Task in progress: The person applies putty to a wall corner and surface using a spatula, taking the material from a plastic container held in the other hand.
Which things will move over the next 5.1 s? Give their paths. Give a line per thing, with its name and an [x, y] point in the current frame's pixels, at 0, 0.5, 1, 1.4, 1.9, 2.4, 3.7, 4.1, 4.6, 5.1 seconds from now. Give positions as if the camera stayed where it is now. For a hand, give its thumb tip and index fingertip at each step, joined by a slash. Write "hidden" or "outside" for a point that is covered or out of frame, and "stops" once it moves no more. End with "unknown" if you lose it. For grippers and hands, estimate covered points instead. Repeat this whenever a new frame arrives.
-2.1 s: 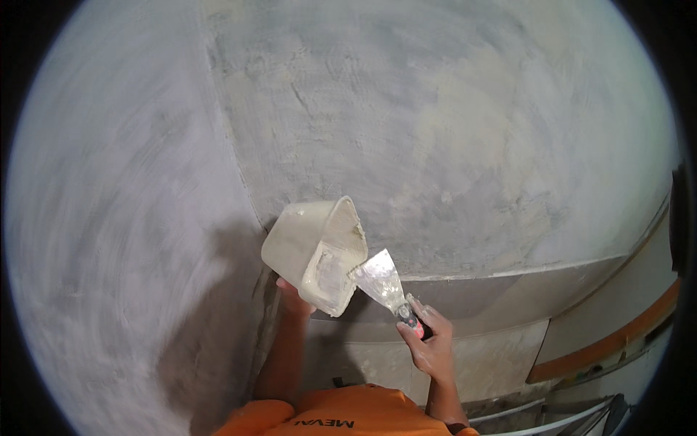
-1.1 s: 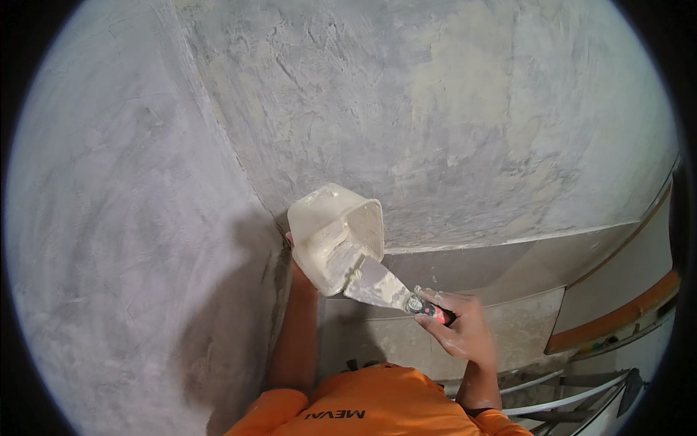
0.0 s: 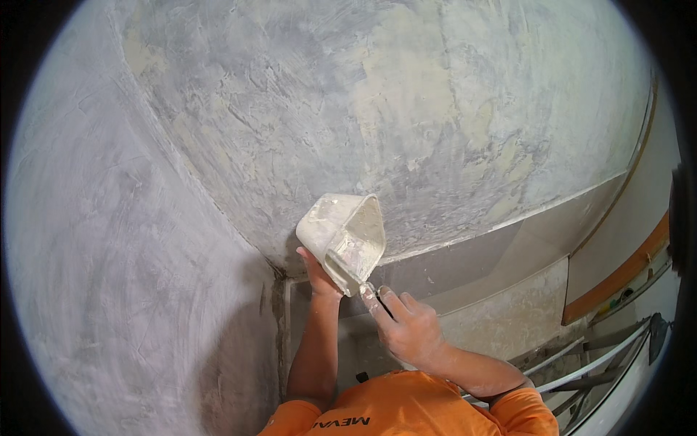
white plastic tub: [342, 239] [334, 242] [347, 224] [346, 234] [303, 191] [253, 160] [262, 163] [269, 159] [272, 157] [271, 176]
metal putty knife with black and red handle: [358, 280] [367, 277] [361, 277] [357, 270] [378, 134] outside [268, 17] hidden outside outside
left hand: [296, 249]/[323, 220] [288, 255]/[315, 226] [303, 243]/[328, 218] [304, 252]/[329, 227] [249, 227]/[291, 185] [217, 212]/[248, 169] [219, 218]/[257, 171] [225, 209]/[268, 164] [233, 207]/[268, 168] [232, 220]/[267, 179]
right hand: [385, 318]/[369, 295] [392, 306]/[382, 290] [373, 309]/[375, 298] [371, 297]/[367, 280] [404, 182]/[390, 156] outside [319, 51]/[316, 39] outside [355, 28]/outside outside

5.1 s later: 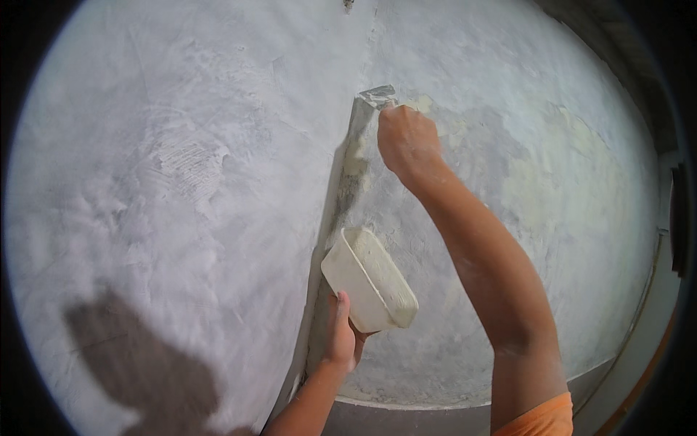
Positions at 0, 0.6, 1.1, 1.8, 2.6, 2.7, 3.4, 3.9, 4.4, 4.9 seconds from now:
white plastic tub: [368, 280] [376, 285] [370, 296] [378, 294] [376, 294] [377, 295] [375, 289] [380, 298] [377, 304] [366, 308]
metal putty knife with black and red handle: [382, 101] [429, 236] [408, 129] [443, 177] [443, 229] [443, 212] [439, 211] [443, 110] [451, 264] [422, 180]
left hand: [336, 290]/[355, 282] [347, 290]/[368, 285] [339, 304]/[357, 297] [346, 302]/[370, 293] [346, 301]/[370, 292] [345, 302]/[369, 293] [333, 303]/[357, 293] [343, 311]/[367, 299] [343, 317]/[363, 303] [328, 322]/[350, 307]
right hand: [394, 125]/[396, 131] [443, 257]/[441, 255] [418, 154]/[416, 153] [460, 205]/[459, 207] [465, 258]/[461, 258] [464, 240]/[461, 241] [448, 255]/[447, 220] [464, 152]/[459, 149] [466, 290]/[465, 264] [436, 225]/[431, 195]

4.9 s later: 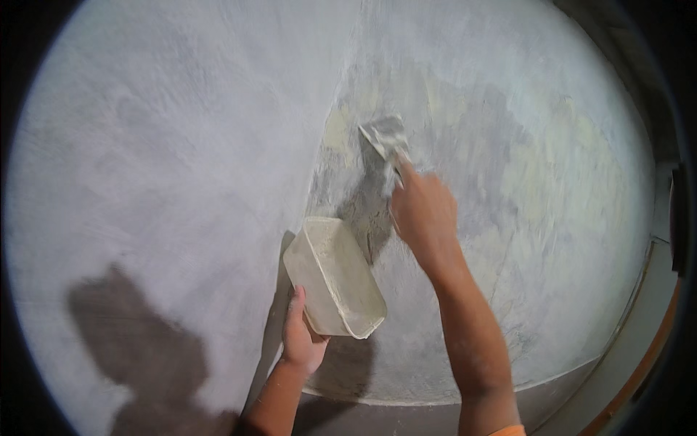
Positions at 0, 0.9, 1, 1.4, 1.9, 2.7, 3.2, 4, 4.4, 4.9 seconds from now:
white plastic tub: [333, 278] [345, 291] [350, 296] [344, 311] [352, 313] [371, 336] [383, 352] [350, 313] [354, 323] [360, 349]
metal putty knife with black and red handle: [393, 150] [420, 293] [416, 344] [405, 371] [389, 369] [394, 369] [413, 374] [410, 384] [396, 375] [431, 386]
left hand: [293, 287]/[319, 278] [301, 301]/[326, 289] [302, 303]/[329, 292] [305, 300]/[335, 301] [314, 300]/[343, 301] [333, 323]/[356, 323] [352, 341]/[372, 337] [308, 305]/[343, 303] [308, 323]/[332, 313] [329, 330]/[358, 342]
right hand: [407, 196]/[403, 166] [419, 326]/[425, 300] [418, 366]/[427, 344] [409, 385]/[393, 379] [391, 385]/[387, 368] [398, 386]/[404, 369] [414, 388]/[411, 376] [413, 399]/[406, 392] [395, 400]/[401, 390] [432, 399]/[421, 392]

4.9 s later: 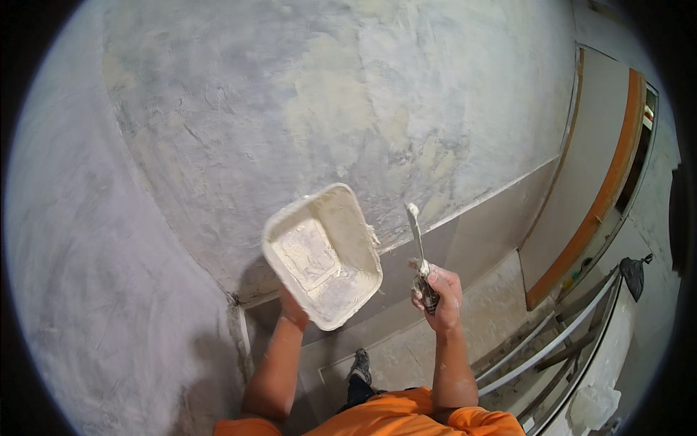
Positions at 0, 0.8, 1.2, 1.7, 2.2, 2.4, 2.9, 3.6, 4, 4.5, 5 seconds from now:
white plastic tub: [322, 255] [320, 259] [258, 217] [252, 211] [252, 213] [246, 221] [243, 224] [252, 229] [250, 227] [246, 228] [245, 233]
metal putty knife with black and red handle: [420, 258] [386, 276] [373, 195] [282, 75] [321, 18] [279, 53] [320, 154] [355, 203] [282, 83] [347, 198] [340, 180]
left hand: [279, 258]/[317, 248] [285, 256]/[313, 255] [218, 243]/[250, 215] [207, 239]/[235, 207] [208, 243]/[233, 211] [209, 252]/[229, 219] [205, 259]/[222, 228] [214, 263]/[230, 236] [212, 258]/[228, 229] [211, 259]/[227, 229] [218, 267]/[229, 240]
right hand: [431, 274]/[412, 268] [399, 289]/[383, 285] [382, 213]/[371, 210] [305, 100]/[301, 78] [330, 47]/[332, 27] [296, 82]/[299, 55] [326, 170]/[332, 152] [364, 212]/[378, 236] [295, 87]/[300, 115] [357, 208]/[364, 236] [344, 191]/[349, 216]

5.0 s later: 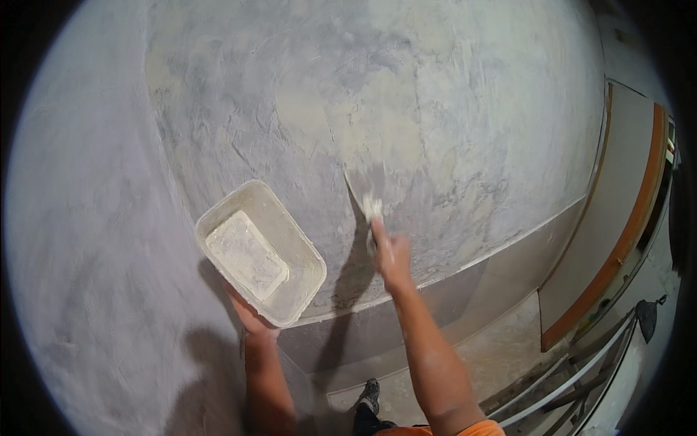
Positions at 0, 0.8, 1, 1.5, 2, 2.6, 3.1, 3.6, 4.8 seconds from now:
white plastic tub: [260, 253] [261, 255] [271, 248] [262, 258] [267, 262] [284, 260] [271, 263] [301, 269] [355, 319]
metal putty knife with black and red handle: [371, 208] [365, 252] [393, 268] [342, 181] [388, 254] [408, 309] [373, 281] [413, 303] [391, 344]
left hand: [226, 285]/[241, 257] [222, 281]/[241, 256] [225, 275]/[247, 246] [221, 286]/[240, 258] [225, 284]/[246, 259] [231, 270]/[260, 248] [231, 276]/[255, 256] [252, 281]/[286, 264] [353, 356]/[346, 297]
right hand: [374, 220]/[376, 248] [374, 264]/[377, 287] [395, 279]/[395, 302] [344, 201]/[347, 228] [396, 271]/[399, 295] [413, 316]/[413, 337] [377, 292]/[378, 314] [418, 313]/[415, 336] [397, 358]/[402, 373]

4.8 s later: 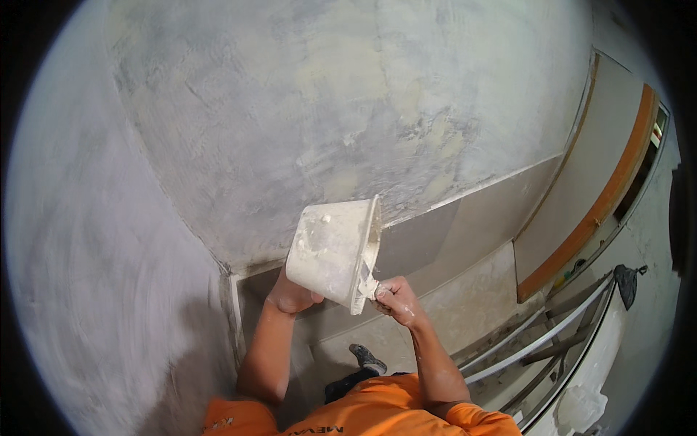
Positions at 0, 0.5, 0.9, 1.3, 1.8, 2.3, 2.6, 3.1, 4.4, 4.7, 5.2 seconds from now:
white plastic tub: [334, 253] [278, 225] [290, 224] [296, 231] [266, 243] [326, 268] [327, 275] [275, 309] [243, 359] [242, 342] [297, 277]
metal putty knife with black and red handle: [369, 278] [365, 284] [373, 246] [365, 265] [366, 270] [373, 277] [380, 269] [401, 261] [282, 330] [298, 287] [353, 216]
left hand: [334, 287]/[324, 234] [249, 269]/[273, 224] [268, 272]/[286, 224] [262, 271]/[291, 230] [249, 267]/[249, 230] [309, 273]/[288, 250] [323, 272]/[313, 235] [258, 270]/[278, 251] [224, 326]/[251, 317] [225, 314]/[248, 305] [267, 263]/[290, 251]
right hand: [375, 291]/[382, 307] [383, 291]/[395, 302] [383, 271]/[377, 269] [372, 283]/[375, 261] [385, 294]/[381, 285] [383, 299]/[389, 293] [388, 295]/[395, 283] [417, 290]/[412, 277] [281, 372]/[284, 327] [277, 344]/[290, 301] [328, 255]/[346, 237]

